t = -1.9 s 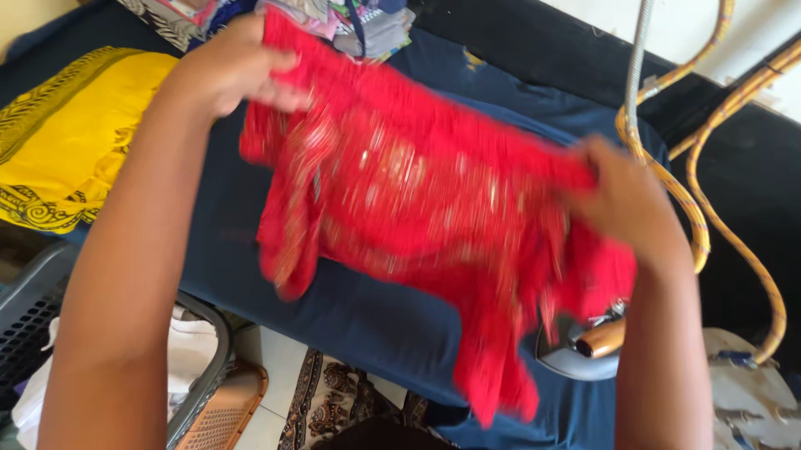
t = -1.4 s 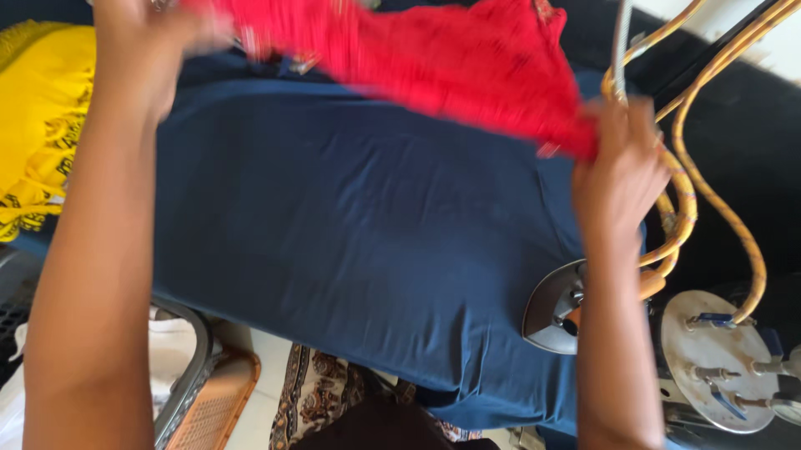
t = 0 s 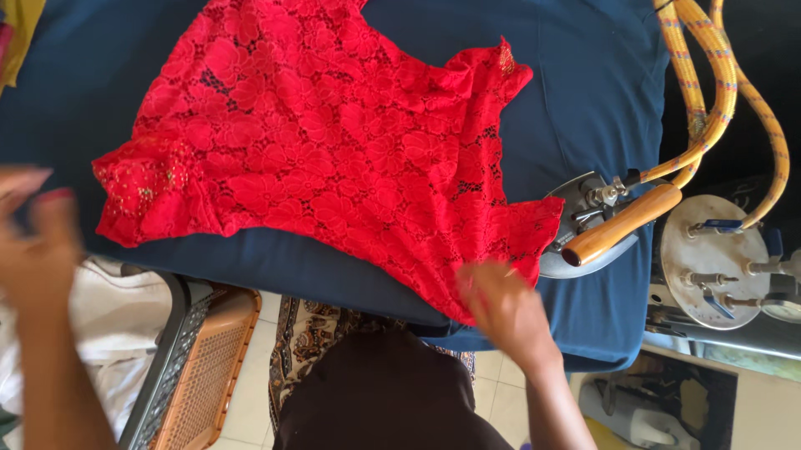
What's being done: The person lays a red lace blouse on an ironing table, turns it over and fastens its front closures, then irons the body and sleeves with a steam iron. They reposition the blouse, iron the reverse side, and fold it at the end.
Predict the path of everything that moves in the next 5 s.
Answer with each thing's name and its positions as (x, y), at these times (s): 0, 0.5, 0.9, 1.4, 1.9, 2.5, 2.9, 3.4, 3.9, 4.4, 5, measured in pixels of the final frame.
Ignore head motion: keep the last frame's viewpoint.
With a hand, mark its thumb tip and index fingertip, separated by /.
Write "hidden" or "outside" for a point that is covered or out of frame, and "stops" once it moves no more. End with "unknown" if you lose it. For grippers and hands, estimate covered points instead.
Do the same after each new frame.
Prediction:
red lace blouse: (344, 150) (312, 165) (319, 153) (334, 144) (334, 145) (322, 137) (328, 146) stops
steam iron with wooden handle: (595, 225) (595, 225) (595, 225) (595, 225) (595, 225) (595, 225) (595, 225) (595, 231) (636, 226) (473, 219) (479, 144)
left hand: (107, 206)/(73, 183) (139, 291)/(145, 273) (133, 153)/(144, 138) (246, 108)/(217, 63) (242, 109)/(217, 68) (244, 106)/(216, 64) (218, 103)/(213, 79) (453, 225)/(461, 198) (485, 330)/(510, 318) (343, 197)/(304, 140) (338, 209)/(298, 145)
right hand: (467, 284)/(463, 272) (450, 243)/(449, 216) (489, 193)/(482, 164) (510, 163)/(539, 138) (529, 80)/(534, 74) (427, 100)/(453, 63) (432, 251)/(427, 216) (603, 241)/(605, 223) (660, 200)/(681, 195) (477, 208)/(486, 174) (491, 115)/(523, 115)

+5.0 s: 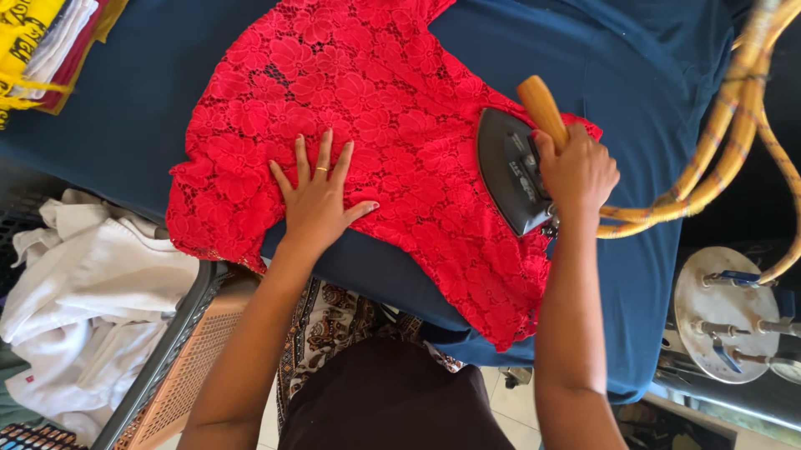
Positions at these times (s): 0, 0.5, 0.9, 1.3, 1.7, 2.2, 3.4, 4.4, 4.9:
red lace blouse: (376, 150) (376, 150) (376, 150) (360, 142) (367, 137) (371, 141) (368, 150) stops
steam iron with wooden handle: (519, 165) (483, 160) (461, 184) (430, 167) (367, 146) (282, 130) (450, 190) (364, 51) (438, 133)
left hand: (376, 207)/(350, 142) (382, 219)/(365, 151) (279, 122)/(273, 104) (224, 110)/(205, 112) (215, 100)/(200, 104) (188, 91)/(187, 100) (314, 116)/(294, 68) (312, 120)/(304, 82) (313, 135)/(292, 77)
right hand: (534, 140)/(563, 144) (498, 134)/(524, 135) (482, 163)/(494, 142) (445, 143)/(456, 119) (368, 120)/(380, 99) (261, 90)/(286, 75) (464, 168)/(490, 168) outside/(389, 3) (438, 97)/(469, 94)

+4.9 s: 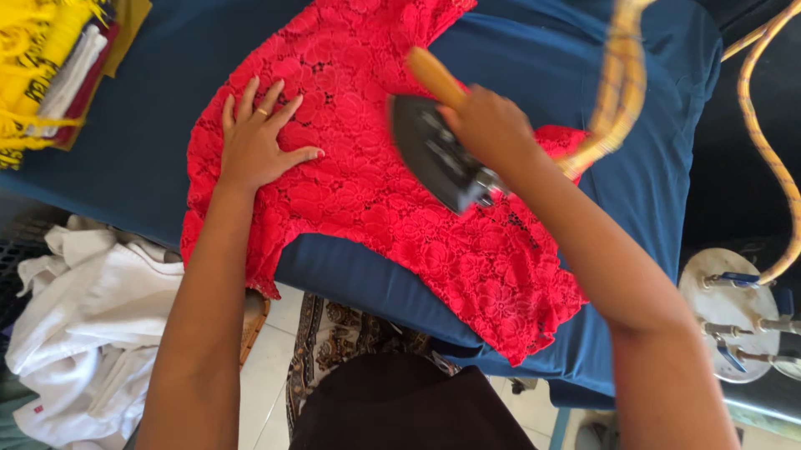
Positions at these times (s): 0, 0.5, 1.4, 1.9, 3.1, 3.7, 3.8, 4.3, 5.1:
steam iron with wooden handle: (441, 148) (539, 189) (522, 179) (509, 159) (444, 105) (554, 183) (557, 194) (615, 193) (632, 140)
left hand: (320, 156)/(298, 100) (319, 153)/(300, 101) (407, 171)/(393, 126) (411, 175)/(396, 127) (408, 173)/(384, 122) (398, 176)/(386, 129) stops
right hand: (442, 114)/(471, 110) (558, 164)/(591, 171) (536, 161)/(568, 158) (523, 132)/(558, 141) (452, 70)/(485, 67) (570, 158)/(606, 160) (576, 172)/(612, 172) (636, 165)/(671, 172) (589, 137)/(599, 139)

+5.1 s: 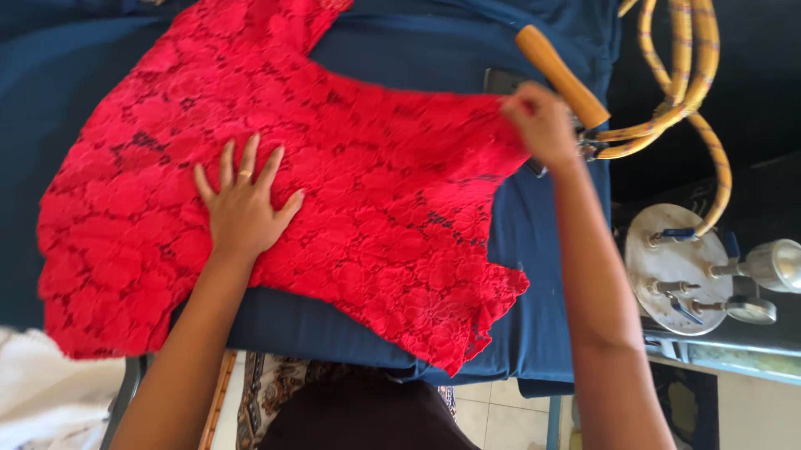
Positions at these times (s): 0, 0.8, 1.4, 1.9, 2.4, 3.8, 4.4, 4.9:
red lace blouse: (282, 188) (295, 183) (288, 178) (334, 143) (315, 155) (310, 229) (320, 221) (325, 222)
left hand: (300, 194)/(276, 148) (178, 316)/(90, 255) (34, 226)/(43, 182) (151, 73)/(104, 60) (151, 161)/(108, 143) (185, 232)/(167, 196) (169, 247)/(160, 208) (202, 247)/(191, 212)
right hand: (497, 113)/(509, 113) (420, 330)/(420, 304) (474, 285)/(472, 267) (460, 230)/(477, 198) (494, 255)/(474, 238) (317, 204)/(292, 215) (284, 188)/(275, 176) (296, 273)/(273, 234)

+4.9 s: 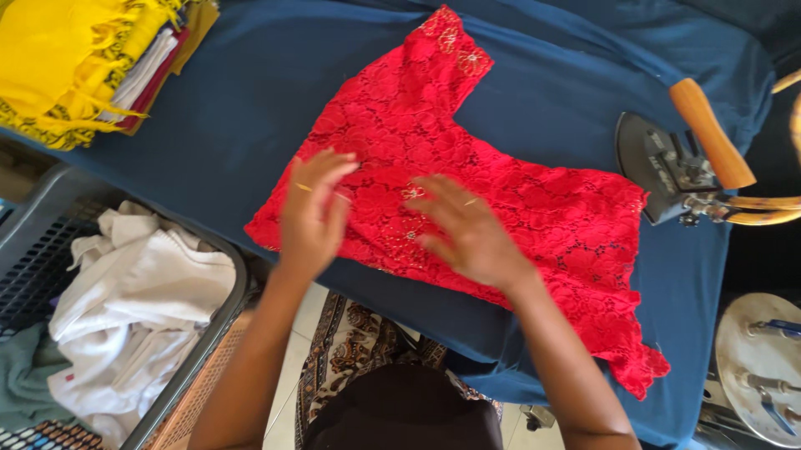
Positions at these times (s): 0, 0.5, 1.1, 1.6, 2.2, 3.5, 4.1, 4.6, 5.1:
red lace blouse: (451, 206) (451, 206) (451, 206) (451, 206) (442, 209) (441, 202) (442, 209) (443, 214) (436, 215)
steam iron with wooden handle: (672, 165) (672, 165) (697, 170) (580, 250) (554, 219) (393, 169) (434, 176) (551, 222) (645, 184)
left hand: (346, 203)/(350, 171) (431, 222)/(425, 171) (518, 271)/(525, 226) (520, 219)/(512, 173) (343, 116)/(322, 103) (333, 101)/(330, 94) (320, 103)/(319, 100) (313, 107)/(311, 105) (302, 110)/(303, 106)
right hand: (417, 248)/(409, 209) (637, 147)/(675, 107) (723, 149)/(755, 130) (605, 238)/(620, 210) (578, 203)/(592, 174) (407, 142)/(418, 106) (449, 150)/(456, 116) (575, 209)/(583, 170) (677, 161)/(696, 138)

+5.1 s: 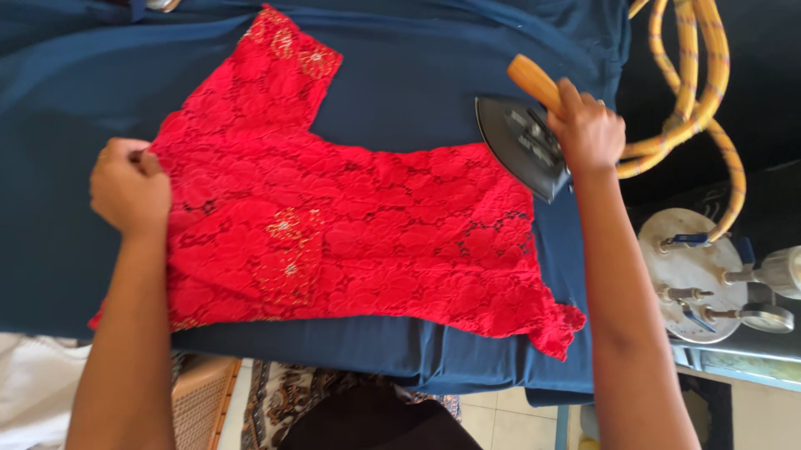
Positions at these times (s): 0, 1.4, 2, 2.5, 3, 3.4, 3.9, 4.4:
red lace blouse: (338, 225) (349, 219) (342, 254) (322, 272) (337, 258) stops
steam iron with wooden handle: (528, 140) (540, 103) stops
left hand: (147, 155)/(145, 151) (269, 57)/(265, 20) (138, 308)/(137, 296) (217, 298)/(221, 277) (265, 201)/(251, 171) (288, 216)/(274, 177) (364, 247)/(369, 220) (416, 243)/(418, 207)
right hand: (553, 109)/(563, 83) (516, 173)/(514, 154) (537, 259)/(530, 229) (314, 332)/(310, 237) (349, 234)/(369, 184) (365, 253)/(368, 215) (539, 231)/(525, 205) (520, 204)/(523, 197)

